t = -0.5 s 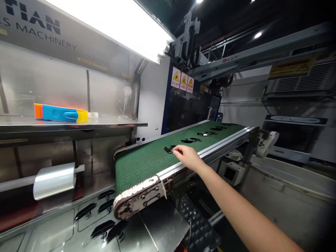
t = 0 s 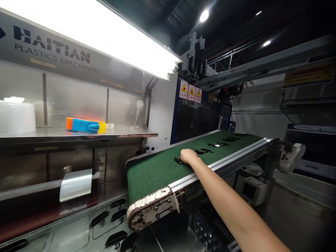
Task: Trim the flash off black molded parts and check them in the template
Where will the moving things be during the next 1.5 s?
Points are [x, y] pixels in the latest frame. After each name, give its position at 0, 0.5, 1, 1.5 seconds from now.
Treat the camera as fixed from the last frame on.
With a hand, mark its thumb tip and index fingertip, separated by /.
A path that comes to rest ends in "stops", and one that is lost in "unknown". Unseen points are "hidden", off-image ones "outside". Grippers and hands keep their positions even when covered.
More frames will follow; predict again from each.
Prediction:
black trapezoid molded part: [179, 160] outside hidden hidden
right hand: [177, 155]/[179, 152] outside unknown

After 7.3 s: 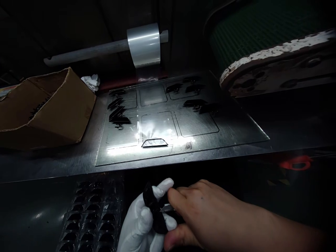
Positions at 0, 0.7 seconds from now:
craft knife with cream handle: [168, 208] [191, 188]
black trapezoid molded part: [154, 209] [178, 207]
left hand: [147, 206]/[163, 190] [178, 206]/[183, 196]
right hand: outside/[176, 211] [201, 192]/[183, 177]

